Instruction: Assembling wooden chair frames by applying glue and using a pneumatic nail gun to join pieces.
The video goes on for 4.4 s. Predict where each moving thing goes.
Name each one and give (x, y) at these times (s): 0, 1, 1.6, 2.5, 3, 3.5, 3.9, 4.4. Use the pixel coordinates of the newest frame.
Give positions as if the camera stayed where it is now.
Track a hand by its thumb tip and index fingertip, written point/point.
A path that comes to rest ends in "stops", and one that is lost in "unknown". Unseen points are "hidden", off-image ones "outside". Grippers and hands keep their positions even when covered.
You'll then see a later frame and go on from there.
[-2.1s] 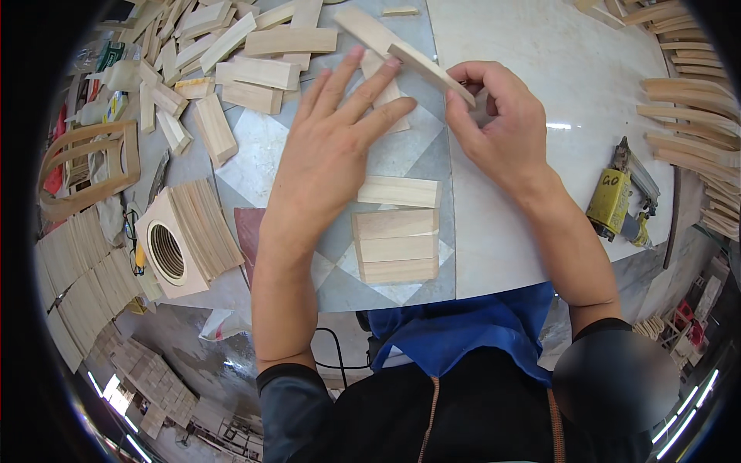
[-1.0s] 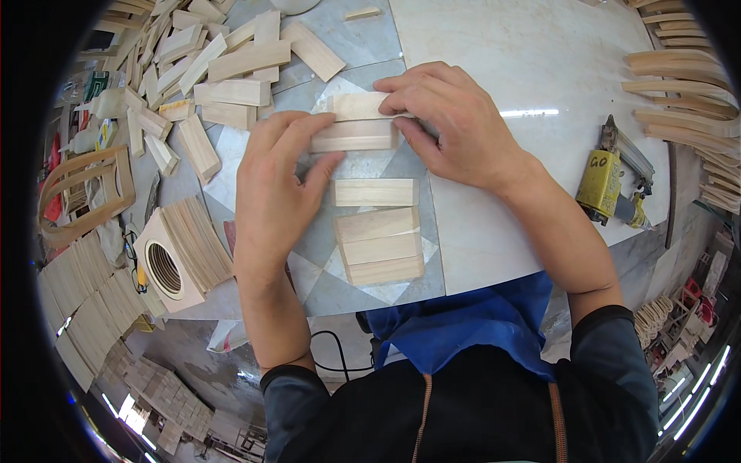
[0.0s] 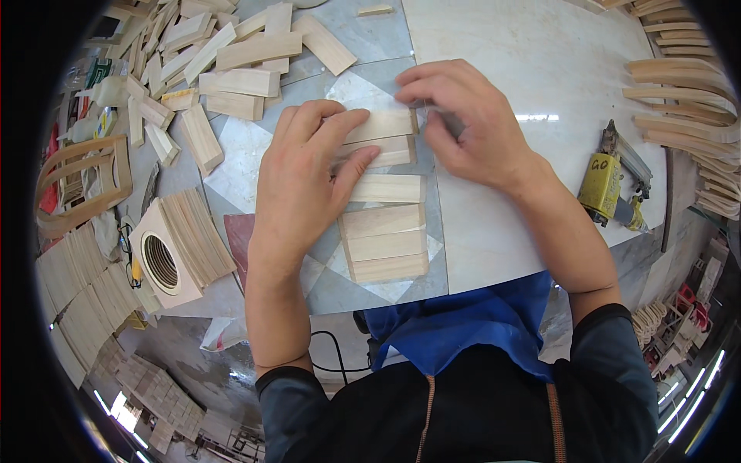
pinkish wooden slat: (380, 153) (366, 172) stops
pale wooden slat: (324, 44) (361, 92) (364, 111) (364, 111) (364, 111) (364, 111) (369, 109) (365, 102)
tan wooden slat: (259, 50) (259, 50) (258, 50) (354, 86) (345, 92) (345, 92) (360, 84) (363, 73)
whitish wooden slat: (240, 82) (240, 82) (240, 82) (232, 89) (351, 80) (364, 42) (360, 59) (360, 56)
left hand: (364, 151)/(361, 120) (316, 110)/(319, 82) (308, 117)/(306, 90) (291, 87)/(266, 47) (308, 99)/(308, 57) (331, 102)/(314, 52) (383, 135)/(333, 47) (272, 98)/(230, 57)
right hand: (428, 121)/(404, 106) (413, 83)/(401, 76) (300, 41)/(292, 23) (399, 70)/(383, 59) (379, 92)/(356, 73) (403, 47)/(383, 38) (412, 62)/(381, 57) (307, 45)/(322, 16)

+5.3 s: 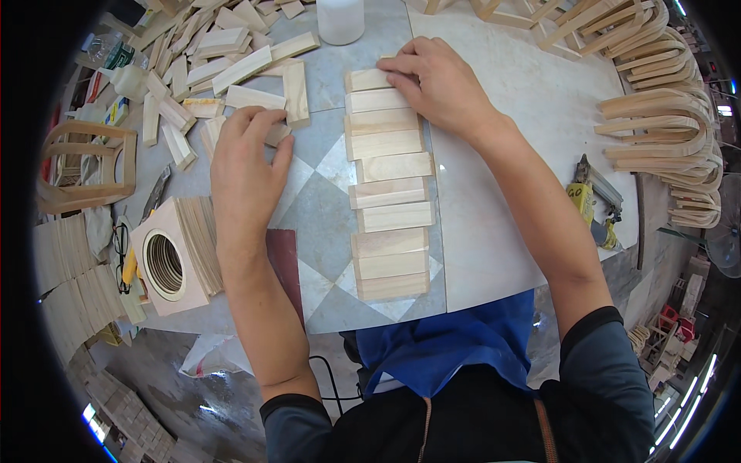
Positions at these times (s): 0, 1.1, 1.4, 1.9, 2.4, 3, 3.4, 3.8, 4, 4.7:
pale wooden slat: (394, 167) (390, 150) stops
pinkish wooden slat: (388, 192) (365, 178) (386, 171) stops
tan wooden slat: (271, 131) (277, 126) (291, 129) (442, 257) (394, 303) (388, 287) (394, 281) (394, 281) (395, 281) (403, 295)
pale wooden slat: (211, 137) (211, 137) (211, 137) (211, 137) (219, 136) (314, 229) (389, 305) (386, 301) (393, 301) (400, 307)
pale wooden slat: (393, 286) (383, 272) (388, 267) (388, 267) (388, 267) (388, 267) (388, 267) (388, 267) (388, 267) (393, 275)
pale wooden slat: (391, 265) (378, 247) (396, 250) stops
tan wooden slat: (390, 243) (366, 225) (394, 226) stops
whitish wooden slat: (395, 216) (368, 196) (393, 195) stops
left hand: (278, 147)/(279, 117) (250, 123)/(257, 95) (263, 120)/(275, 93) (403, 227)/(442, 228) (236, 151)/(214, 124) (304, 264)/(310, 235) (385, 316)/(391, 305) (363, 306)/(355, 296) (380, 306)/(368, 294) (382, 298)/(377, 284)
right hand: (400, 70)/(388, 59) (376, 292)/(351, 195) (388, 276)/(384, 167) (453, 256)/(422, 219) (411, 304)/(411, 295) (411, 291)/(409, 288) (419, 314)/(419, 308) (419, 309)/(420, 302) stops

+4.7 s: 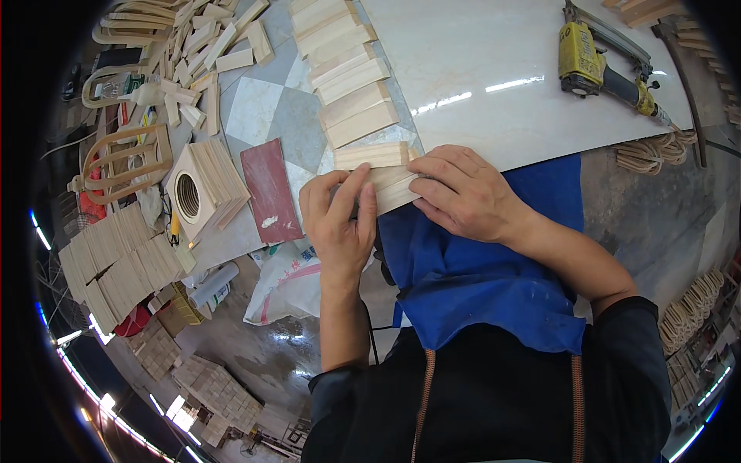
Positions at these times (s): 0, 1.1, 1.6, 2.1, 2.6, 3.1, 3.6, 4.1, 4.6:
pale wooden slat: (372, 156) (381, 168) (387, 164) stops
pale wooden slat: (361, 123) (361, 123) (379, 142) (379, 141) (380, 147) stops
tan wooden slat: (354, 103) (354, 103) (370, 117) (368, 116) (374, 117) (374, 117) (376, 118) (370, 116) hidden
left hand: (376, 188)/(363, 172) (404, 209)/(325, 159) (425, 206)/(329, 133) unknown
right hand: (421, 196)/(417, 184) (422, 191)/(418, 178) (424, 200)/(426, 133) (428, 199)/(427, 134) (421, 88)/(428, 35) (405, 92)/(416, 36) (360, 74)/(378, 16) (359, 80)/(381, 19) unknown

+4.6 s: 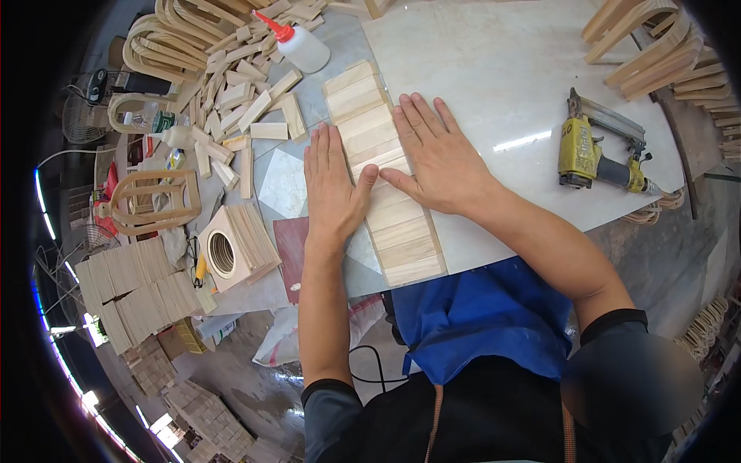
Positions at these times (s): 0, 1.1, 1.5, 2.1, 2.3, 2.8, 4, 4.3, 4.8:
pale wooden slat: (417, 277) (417, 277) (417, 277) (417, 277) (404, 278) (405, 272) stops
tan wooden slat: hidden (383, 196) (384, 195) (384, 204) (373, 208) (377, 199) (375, 201) stops

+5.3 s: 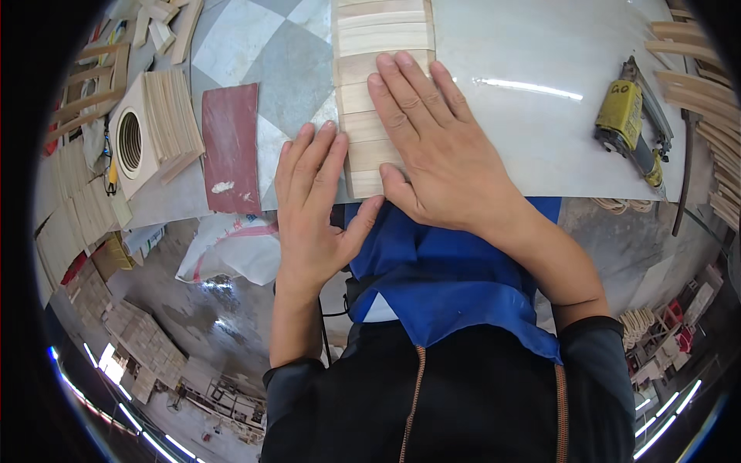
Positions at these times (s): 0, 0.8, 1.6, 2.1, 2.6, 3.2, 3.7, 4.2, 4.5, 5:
left hand: (373, 198)/(349, 134) (389, 201)/(354, 138) (393, 196)/(341, 128) (390, 182)/(335, 86) (388, 184)/(339, 81) (399, 178)/(341, 75) (392, 182)/(392, 80) (383, 178)/(397, 87) (417, 154)/(417, 89) (423, 135)/(422, 80)
right hand: (389, 168)/(373, 77) (395, 180)/(378, 86) (395, 184)/(381, 90) (391, 180)/(379, 87) (387, 177)/(377, 85) (376, 167)/(378, 83) (380, 144)/(374, 80) (461, 107)/(447, 62) outside unknown

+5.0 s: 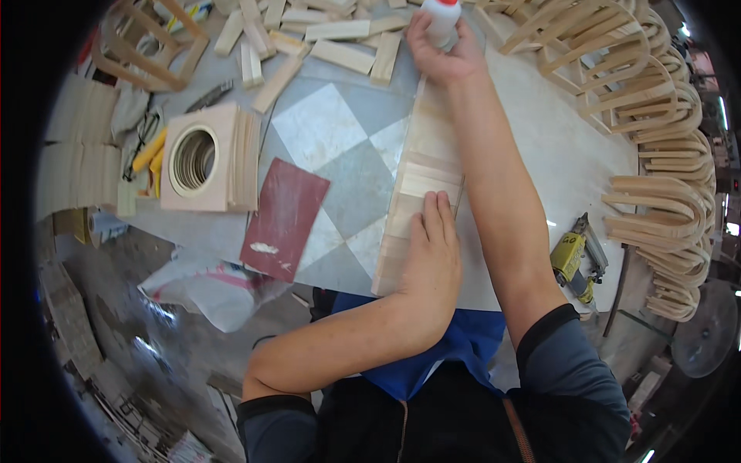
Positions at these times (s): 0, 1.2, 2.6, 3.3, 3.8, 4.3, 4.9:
white glue bottle with red nozzle: (440, 21) (404, 255) (384, 259) (397, 236) (423, 197) (442, 156) (466, 113)
left hand: (428, 257)/(438, 217) (415, 277)/(446, 219) (416, 279)/(445, 220) (410, 293)/(441, 229) (415, 288)/(449, 221) (413, 282)/(455, 209) (409, 288)/(453, 212)
right hand: (461, 13)/(425, 11) (414, 269)/(417, 208) (395, 284)/(405, 208) (399, 247)/(418, 188) (418, 209)/(442, 145) (435, 166)/(455, 112) (453, 118)/(472, 79)

